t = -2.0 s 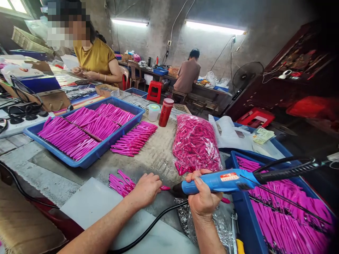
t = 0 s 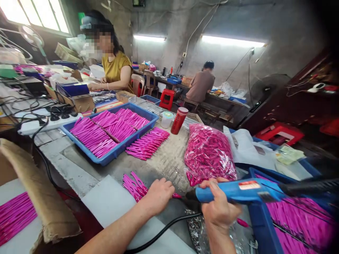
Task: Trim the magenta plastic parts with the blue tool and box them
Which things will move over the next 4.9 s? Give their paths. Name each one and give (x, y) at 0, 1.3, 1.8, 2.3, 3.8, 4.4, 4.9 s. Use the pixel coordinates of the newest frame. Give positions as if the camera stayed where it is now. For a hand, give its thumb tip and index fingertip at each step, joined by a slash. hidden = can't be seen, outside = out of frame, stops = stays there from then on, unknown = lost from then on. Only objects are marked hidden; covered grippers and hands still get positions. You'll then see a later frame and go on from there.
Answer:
blue electric tool with black cord: (238, 191) (239, 202) (240, 202) (241, 202) (241, 200) (237, 193) (216, 174)
magenta plastic part: hidden hidden (137, 157) (151, 163) (170, 184) stops
left hand: (169, 194)/(168, 196) (138, 159)/(140, 161) (139, 150)/(140, 150) (149, 162)/(151, 163) (169, 186)/(167, 188) stops
right hand: (210, 179)/(218, 181) (218, 194)/(221, 193) unknown

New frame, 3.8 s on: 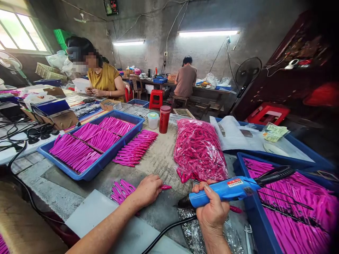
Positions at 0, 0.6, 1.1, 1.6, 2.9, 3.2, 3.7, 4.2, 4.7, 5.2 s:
blue electric tool with black cord: (225, 190) (219, 184) (197, 169) (194, 169) (196, 173) (208, 179) (208, 180) (201, 174) (204, 174) (208, 176)
right hand: (207, 185)/(210, 183) (198, 180)/(204, 178) (178, 169)/(186, 166) (176, 169)/(183, 165) (173, 173)/(182, 167) (185, 176)/(193, 172) (185, 178)/(193, 174) (181, 173)/(188, 170) (183, 172)/(189, 169) (187, 174)/(193, 171)

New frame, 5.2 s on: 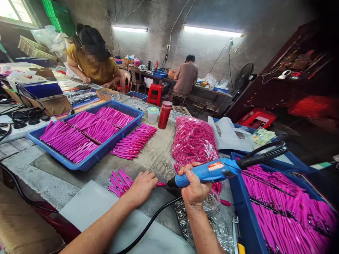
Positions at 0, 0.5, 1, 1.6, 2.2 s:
blue electric tool with black cord: (209, 171) (196, 164) (191, 162) (183, 154) (184, 156)
right hand: (188, 168)/(193, 166) (178, 163)/(185, 160) (173, 162)/(180, 159) (165, 157)/(172, 155) (165, 158)/(173, 155)

